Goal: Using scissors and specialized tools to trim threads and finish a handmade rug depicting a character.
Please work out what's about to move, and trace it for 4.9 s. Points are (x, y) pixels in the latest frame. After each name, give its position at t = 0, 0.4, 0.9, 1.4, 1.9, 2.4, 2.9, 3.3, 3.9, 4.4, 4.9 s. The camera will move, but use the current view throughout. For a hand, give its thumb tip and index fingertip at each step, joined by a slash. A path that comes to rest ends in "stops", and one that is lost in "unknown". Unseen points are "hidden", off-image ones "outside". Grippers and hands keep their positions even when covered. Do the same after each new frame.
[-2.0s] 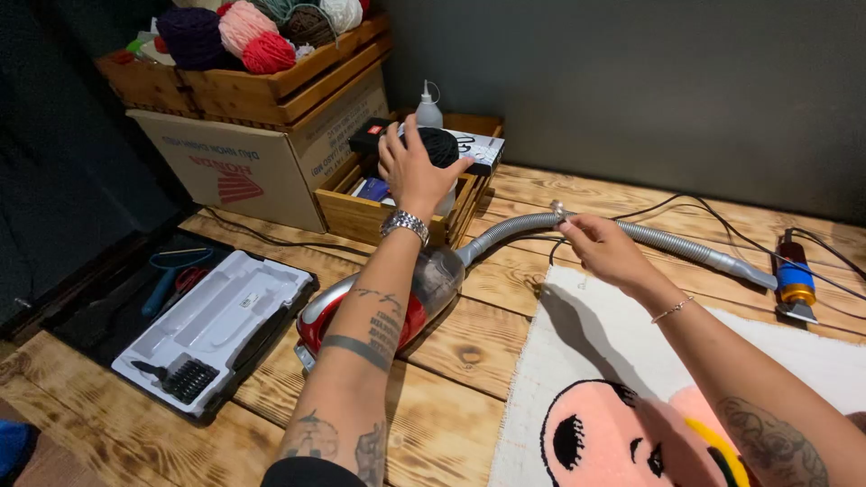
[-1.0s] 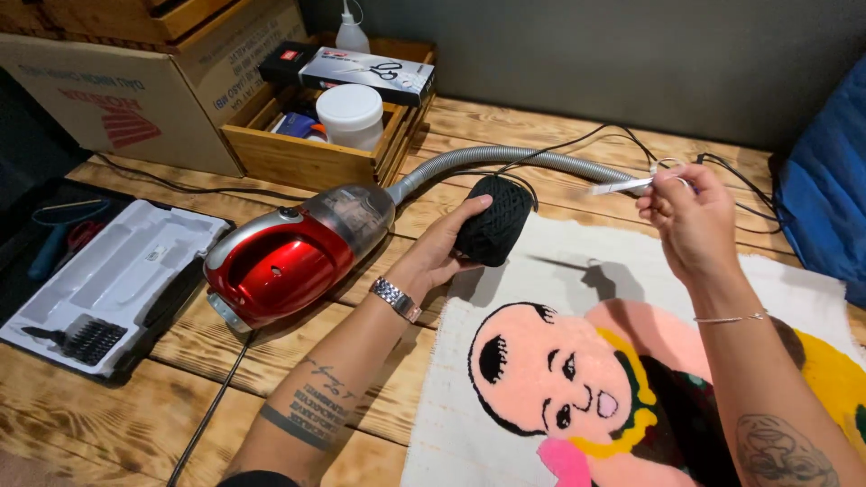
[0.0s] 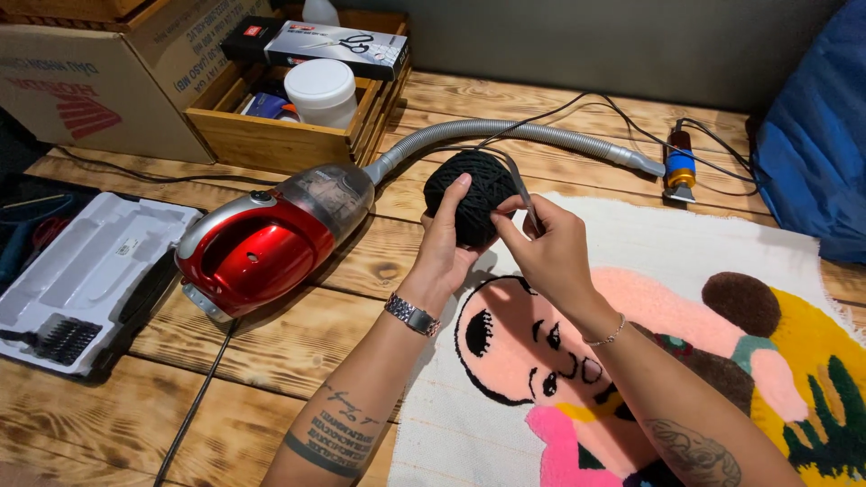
black yarn ball: (471, 196) (459, 195) (457, 191) (462, 188) (443, 184) (425, 202) (403, 301) (389, 293) stops
small metal scissors: (524, 196) (521, 200) (527, 198) (538, 193) (561, 182) (548, 200) (513, 215) (505, 200) (537, 214) (530, 241) (545, 271)
left hand: (464, 180)/(471, 183) (452, 178)/(461, 183) (457, 179)/(436, 187) (462, 180)/(433, 184) (442, 174)/(418, 177) (406, 205)/(399, 168) (386, 335)/(431, 267) (478, 239)/(486, 220) (472, 200)/(482, 213) (470, 200)/(477, 216) (476, 205)/(488, 224)
right hand: (497, 218)/(501, 212) (499, 224)/(500, 221) (496, 220)/(497, 218) (490, 214)/(494, 207) (512, 207)/(512, 210) (518, 217)/(516, 223) (491, 241)/(489, 241) (482, 233)/(482, 230) (527, 227)/(524, 229) (548, 258)/(526, 263) (562, 299)/(560, 296)

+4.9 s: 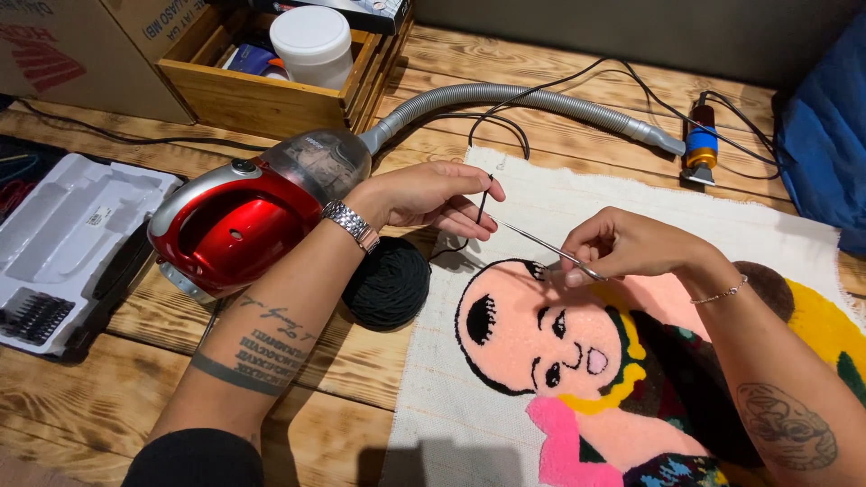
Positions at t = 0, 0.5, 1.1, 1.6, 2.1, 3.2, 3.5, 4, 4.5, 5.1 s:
small metal scissors: (555, 252) (546, 243) (544, 243) (562, 237) (565, 216) (548, 209) (559, 210) (553, 210) (538, 207) (529, 216)
short black yarn snippet: hidden hidden hidden (455, 183) (506, 188) (527, 228) (484, 258) (443, 236) (481, 234) (485, 248)
left hand: (484, 178)/(497, 199) (493, 187)/(505, 212) (495, 190)/(506, 216) (462, 179)/(470, 197) (504, 189)/(519, 204) (523, 243)/(526, 254) (479, 262)/(488, 263) (436, 242)/(441, 240) (474, 241)/(482, 244) (473, 247)/(473, 247)
right hand: (572, 282)/(568, 278) (567, 275)/(558, 273) (567, 273)/(556, 274) (579, 276)/(576, 266) (599, 231)/(584, 213) (542, 235)/(534, 225) (572, 216)/(572, 201) (577, 217)/(569, 206) (517, 230)/(517, 223) (495, 240)/(491, 243)

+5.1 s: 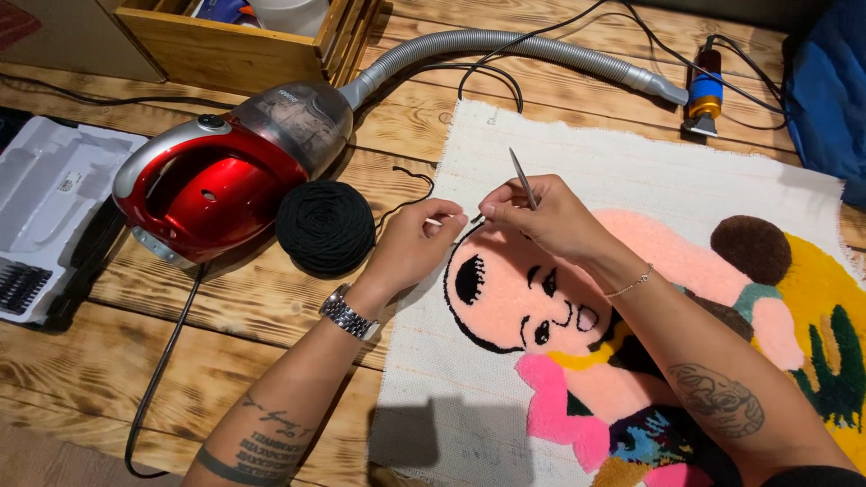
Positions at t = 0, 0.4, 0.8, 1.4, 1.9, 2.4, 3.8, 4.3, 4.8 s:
small metal scissors: (524, 183) (544, 191) (561, 237) (682, 176) (832, 235) (839, 239) (795, 235) (825, 248) outside
tufted character rug on white cloth: (639, 303) (639, 303) (641, 302) (695, 323) (743, 341) (750, 343) (747, 334) (749, 332) (710, 331)
short black yarn snippet: (478, 218) (498, 216) hidden hidden hidden hidden hidden hidden hidden
left hand: (464, 218)/(465, 217) (440, 247)/(410, 249) (459, 236)/(440, 245) (669, 317)/(678, 281) (767, 437)/(802, 415) (826, 390)/(821, 359) (716, 321)/(716, 224) (708, 313)/(707, 225) (689, 191)/(652, 146)
right hand: (488, 210)/(484, 213) (508, 216)/(504, 216) (525, 255)/(517, 264) (635, 205)/(636, 227) (768, 249)/(760, 258) (784, 255)/(795, 283) (746, 252)/(756, 275) (776, 261)/(766, 260) outside

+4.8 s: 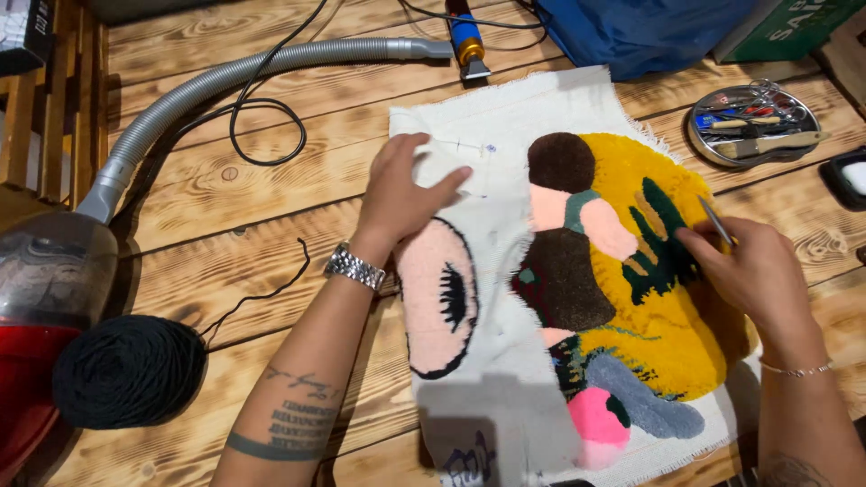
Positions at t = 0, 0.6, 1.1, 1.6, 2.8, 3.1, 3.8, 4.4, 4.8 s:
small metal scissors: (717, 223) (714, 233) (509, 109) (461, 248) (603, 147) (616, 106) (628, 89) (662, 204) (674, 227)
tufted character rug on white cloth: (562, 277) (529, 275) (415, 275) (412, 291) (433, 222) (448, 212) (444, 193) (439, 197) (439, 206)
left hand: (469, 178)/(427, 139) (335, 188)/(326, 216) (183, 287)/(198, 312) (315, 270)/(288, 253) (256, 205)/(265, 256) (321, 279)/(316, 279) (309, 204)/(305, 183) (311, 211)/(308, 188) (300, 235)/(310, 270)
right hand: (682, 237)/(700, 234) (679, 249)/(687, 252) (501, 142)/(521, 131) (451, 283)/(465, 277) (578, 170)/(588, 183) (583, 125)/(594, 137) (591, 102)/(600, 113) (625, 223)/(636, 238) (635, 255)/(629, 251)

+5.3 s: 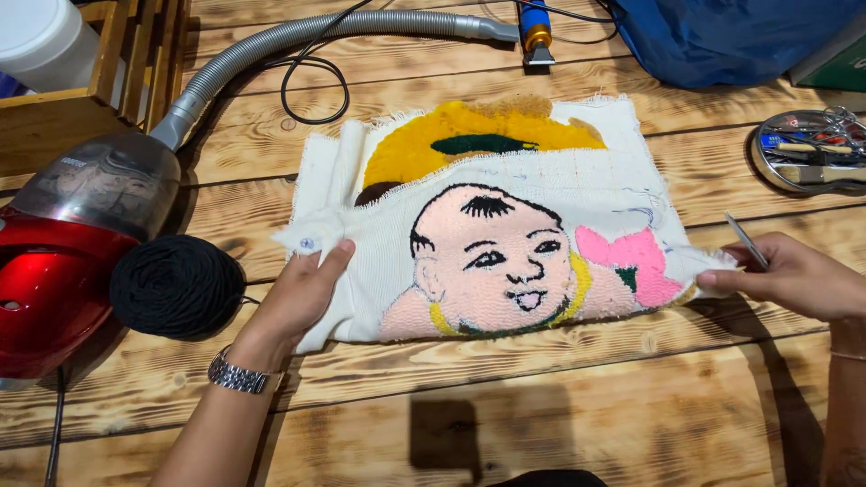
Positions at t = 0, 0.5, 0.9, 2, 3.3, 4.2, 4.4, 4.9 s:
small metal scissors: (748, 242) (687, 211) (574, 239) (587, 267) (586, 264) stops
left hand: (350, 244)/(367, 237) (360, 244)/(350, 213) (371, 255)/(335, 195) (497, 307)/(494, 291) (504, 307)/(500, 301) (506, 319)/(505, 316) (507, 320)/(506, 312) (521, 331)/(502, 300)
right hand: (701, 281)/(708, 287) (638, 236)/(637, 233) (548, 283)/(543, 252) (561, 300)/(562, 262) (559, 296)/(561, 259) (558, 295)/(562, 258) (558, 295)/(561, 258) (560, 290)/(565, 253)

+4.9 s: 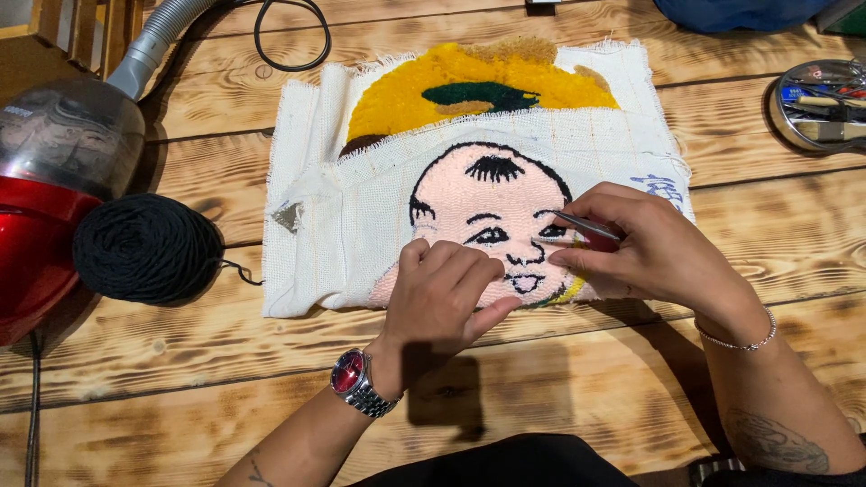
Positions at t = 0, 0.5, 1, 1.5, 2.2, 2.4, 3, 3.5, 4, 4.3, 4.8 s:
left hand: (515, 303)/(496, 272) (512, 297)/(492, 269) (506, 286)/(506, 277) (502, 282)/(501, 274) (515, 303)/(502, 275) (508, 290)/(506, 270) (497, 272)/(497, 270) (500, 284)/(497, 278) (497, 291)/(505, 284) (507, 288)/(501, 280) (496, 286)/(495, 273)

